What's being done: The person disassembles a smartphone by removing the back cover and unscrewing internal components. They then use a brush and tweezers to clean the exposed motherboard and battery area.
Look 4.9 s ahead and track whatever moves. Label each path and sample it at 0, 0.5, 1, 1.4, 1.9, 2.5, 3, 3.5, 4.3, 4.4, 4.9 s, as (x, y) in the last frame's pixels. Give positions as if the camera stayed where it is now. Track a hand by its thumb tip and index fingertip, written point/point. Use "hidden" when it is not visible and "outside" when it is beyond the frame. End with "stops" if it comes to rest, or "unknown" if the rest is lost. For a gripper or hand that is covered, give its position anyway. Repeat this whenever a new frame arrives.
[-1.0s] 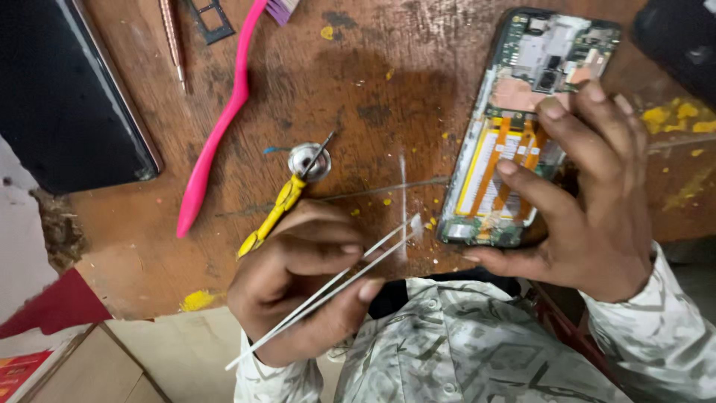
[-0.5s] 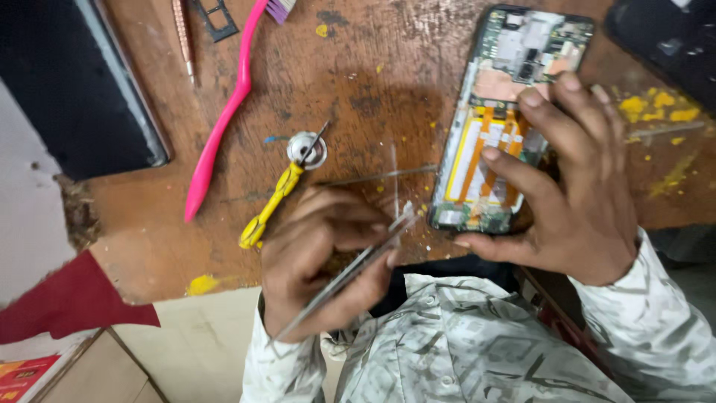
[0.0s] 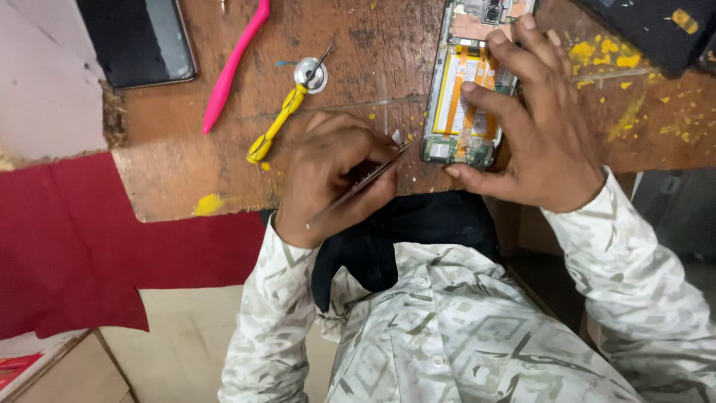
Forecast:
metal tweezers: (360, 185) (367, 176) stops
left hand: (388, 176)/(386, 160) (402, 166)/(393, 156) stops

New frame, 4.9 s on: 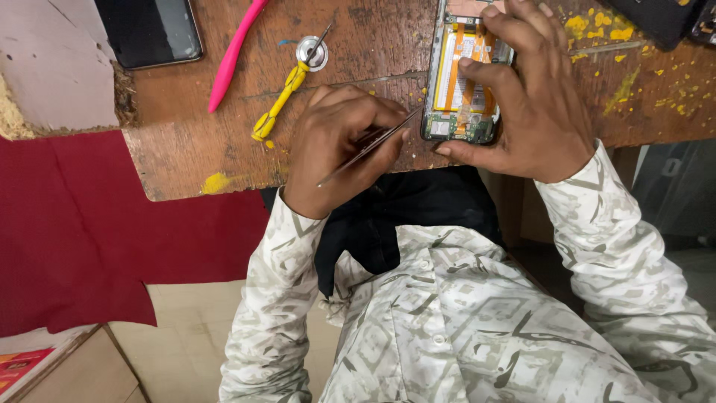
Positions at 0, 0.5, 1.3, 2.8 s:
metal tweezers: (368, 147) (369, 142) (401, 123) (401, 120)
opened smartphone with exposed battery: (471, 47) (471, 45) (489, 54) (491, 55)
left hand: (402, 139)/(389, 135) (403, 131)/(391, 121) (434, 114)/(420, 107) (435, 112)/(420, 103)
right hand: (440, 147)/(471, 69) (440, 153)/(460, 50) (475, 169)/(484, 48) (477, 158)/(485, 51)

